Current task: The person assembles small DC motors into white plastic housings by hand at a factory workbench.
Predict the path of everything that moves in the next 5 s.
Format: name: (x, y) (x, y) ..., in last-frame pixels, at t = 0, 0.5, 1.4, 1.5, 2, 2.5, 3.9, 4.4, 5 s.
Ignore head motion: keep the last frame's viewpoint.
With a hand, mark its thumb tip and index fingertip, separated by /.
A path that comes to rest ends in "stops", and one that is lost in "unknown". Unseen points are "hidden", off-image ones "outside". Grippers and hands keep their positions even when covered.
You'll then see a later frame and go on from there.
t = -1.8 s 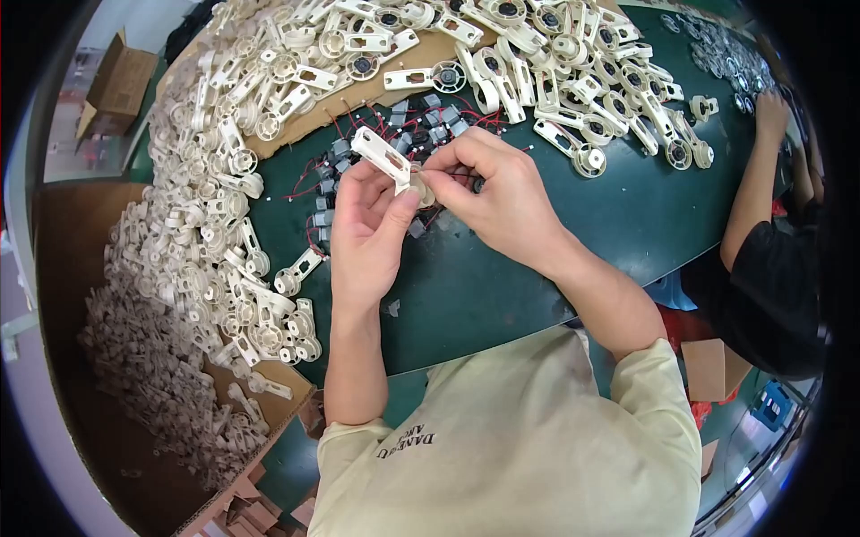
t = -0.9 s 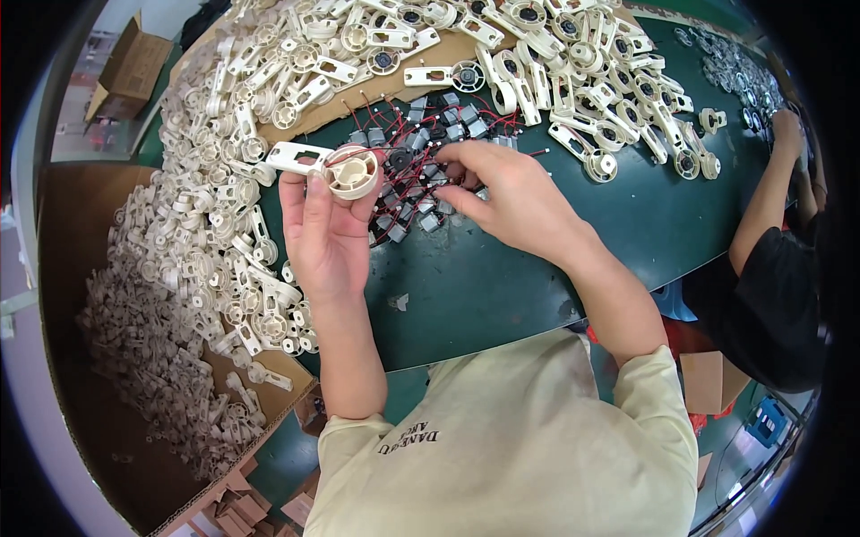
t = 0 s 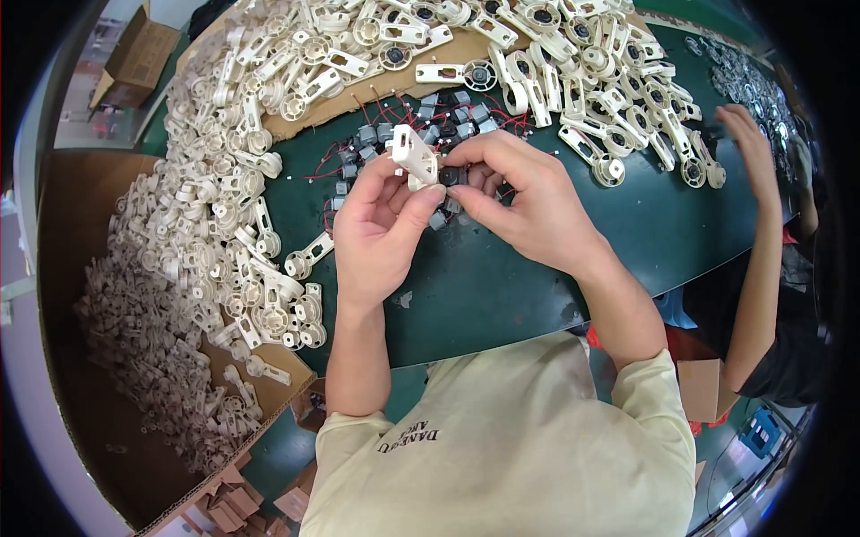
white plastic housing: (418, 160) (422, 164) (417, 155) (405, 158) (392, 165) (405, 164) (447, 153) (498, 98) hidden
small DC motor with wires: (451, 176) (456, 176) (450, 171) (437, 173) (422, 184) (429, 184) (450, 184) (500, 129) hidden
left hand: (434, 194)/(418, 153) (434, 192)/(424, 156) (432, 190)/(427, 153) (434, 186)/(424, 149) (417, 183)/(416, 154) (434, 183)/(431, 156) (459, 195)/(443, 168) (442, 178)/(418, 148) (295, 111)/(273, 99)
right hand: (464, 195)/(455, 166) (458, 193)/(463, 168) (458, 186)/(464, 163) (456, 191)/(456, 169) (459, 184)/(446, 161) (455, 191)/(452, 169) (457, 188)/(450, 160) (503, 133)/(504, 107) (504, 136)/(503, 119)

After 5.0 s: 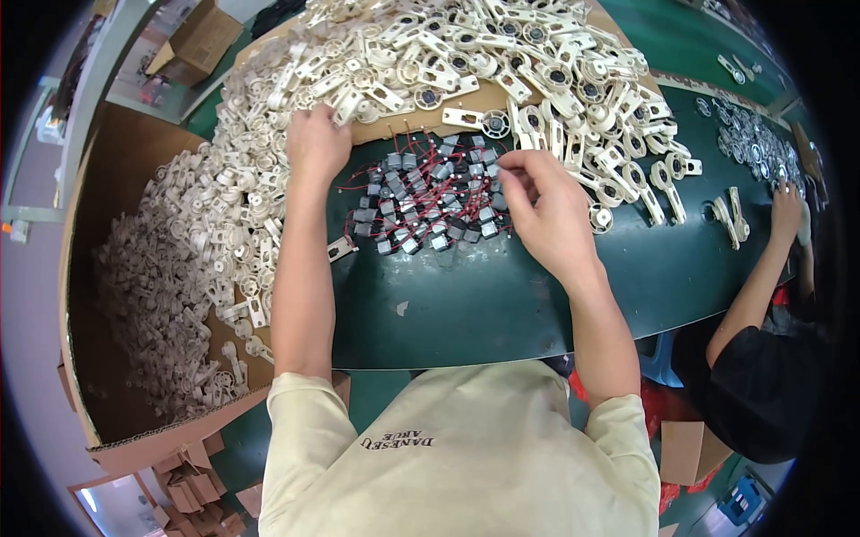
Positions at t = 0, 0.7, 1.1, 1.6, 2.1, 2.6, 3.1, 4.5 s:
white plastic housing: hidden (394, 186) (400, 174) (418, 180) (413, 179) (442, 184) stops
small DC motor with wires: hidden (488, 204) (480, 202) (468, 210) (464, 221) (466, 210) (453, 207) (454, 204)
left hand: (342, 126)/(325, 111) (370, 178)/(412, 168) (381, 186)/(410, 167) (396, 189)/(418, 172) (403, 194)/(409, 178) (447, 227)/(444, 192) (441, 212)/(446, 187) (448, 218)/(445, 187)
right hand: (510, 177)/(512, 163) (476, 210)/(489, 192) (471, 213)/(476, 179) (459, 224)/(462, 195) (461, 231)/(459, 202) (466, 227)/(464, 204) (463, 217)/(462, 196) (471, 196)/(466, 186)

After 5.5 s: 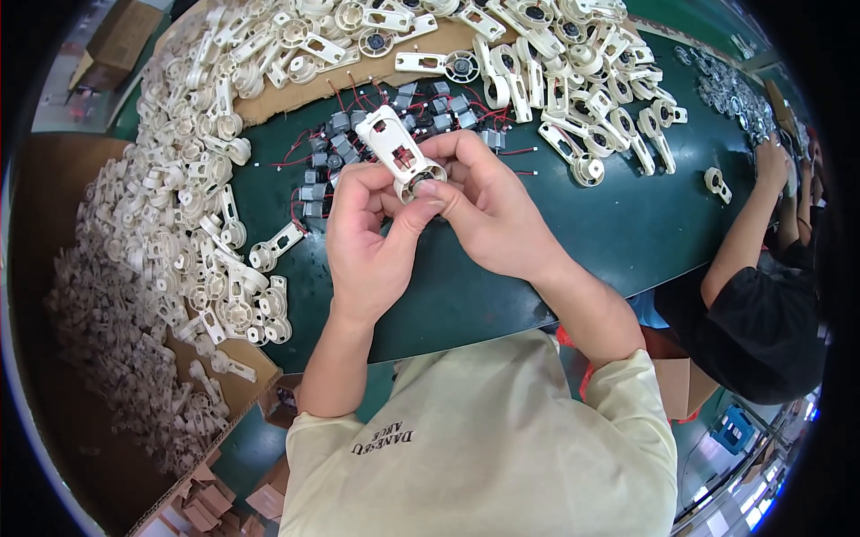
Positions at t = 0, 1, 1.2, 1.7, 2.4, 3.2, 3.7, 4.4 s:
white plastic housing: hidden hidden outside (306, 133) (340, 138) (366, 144) (397, 142) (373, 141)
small DC motor with wires: hidden hidden hidden hidden (461, 162) (438, 177) (439, 204) (437, 205)
left hand: (431, 199)/(406, 176) (353, 24)/(350, 2) (337, 27)/(318, 20) (292, 151)/(313, 133) (340, 165)/(357, 130) (372, 183)/(381, 136) (407, 195)/(401, 148) (376, 167)/(368, 157)
right hand: (426, 185)/(418, 157) (496, 115)/(505, 82) (513, 113)/(513, 96) (448, 218)/(455, 195) (467, 185)/(473, 140) (435, 197)/(426, 154) (430, 220)/(428, 184) (441, 209)/(437, 175)

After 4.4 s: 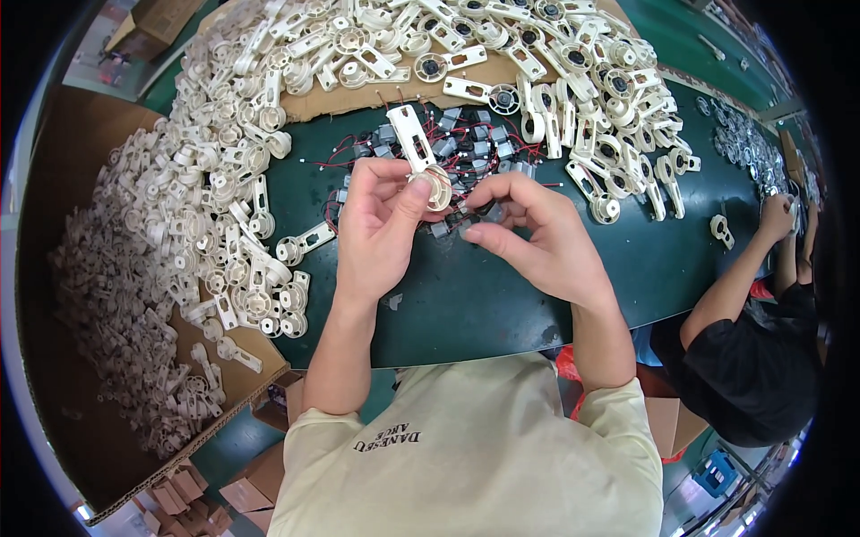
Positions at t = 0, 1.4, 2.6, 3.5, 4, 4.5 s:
white plastic housing: (421, 158) (464, 164) (446, 162) (436, 172) (439, 167) (462, 159)
small DC motor with wires: (472, 226) (475, 206) (450, 199) (445, 200) (445, 199) (465, 192)
left hand: (421, 183)/(413, 172) (442, 201)/(457, 189) (446, 208)/(452, 172) (450, 208)/(453, 179) (445, 195)/(450, 174) (463, 211)/(457, 168)
right hand: (475, 230)/(475, 198) (468, 224)/(475, 188) (474, 213)/(473, 174) (476, 203)/(469, 174) (472, 203)/(468, 175) (469, 189)/(469, 169)

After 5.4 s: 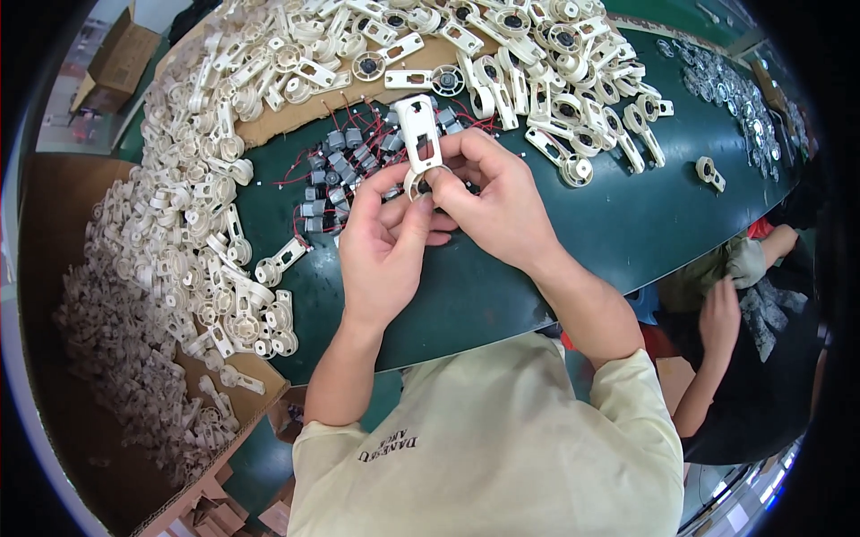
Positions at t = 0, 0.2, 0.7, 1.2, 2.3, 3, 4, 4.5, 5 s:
white plastic housing: (423, 148) (427, 151) (416, 144) (542, 44) hidden hidden hidden hidden hidden
small DC motor with wires: (427, 184) (429, 187) (430, 177) (550, 48) hidden hidden hidden hidden hidden
white plastic housing: hidden hidden hidden hidden (309, 161) (363, 158) (369, 166) (384, 167) (404, 157)
small DC motor with wires: hidden hidden hidden hidden (459, 190) hidden (459, 192) (437, 184) (429, 189)
left hand: (422, 199)/(412, 166) (428, 204)/(415, 174) (421, 192)/(408, 166) (285, 116)/(282, 106) (328, 185)/(329, 143) (349, 172)/(371, 147) (373, 185)/(369, 168) (386, 191)/(363, 156) (407, 194)/(384, 159)
right hand: (434, 176)/(427, 161) (433, 179)/(429, 172) (432, 175)/(422, 156) (572, 73)/(586, 53) (473, 188)/(498, 188) (435, 186)/(428, 176) (431, 198)/(430, 174) (439, 208)/(437, 173) (430, 210)/(426, 176)

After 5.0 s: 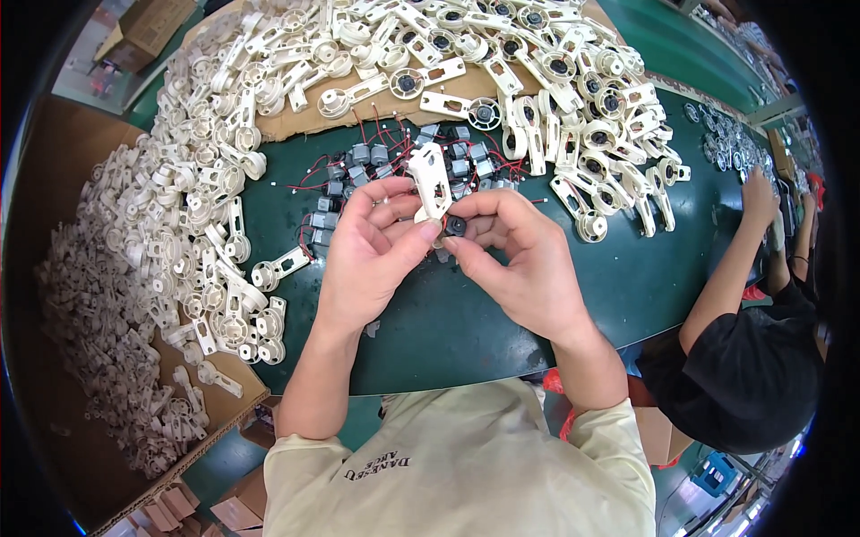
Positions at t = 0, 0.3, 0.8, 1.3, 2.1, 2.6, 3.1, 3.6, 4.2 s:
white plastic housing: (433, 188) (437, 180) (410, 191) (424, 192) (433, 190) (432, 186) (450, 175) hidden hidden
small DC motor with wires: (454, 226) (454, 222) (422, 217) (434, 223) (450, 217) (446, 215) (463, 207) hidden hidden
white plastic housing: hidden hidden hidden hidden hidden hidden hidden (333, 102) (364, 175)
left hand: (431, 227)/(411, 185) (425, 223)/(402, 190) (431, 221)/(428, 184) (435, 227)/(438, 193) (452, 238)/(445, 194) (441, 238)/(435, 190) (460, 236)/(452, 198) (339, 120)/(317, 108) (355, 186)/(385, 162)
right hand: (451, 247)/(454, 213) (451, 236)/(466, 211) (468, 220)/(467, 190) (458, 230)/(456, 199) (459, 209)/(455, 195) (449, 222)/(449, 195) (469, 213)/(474, 189) (546, 196)/(554, 189) (501, 188)/(495, 188)

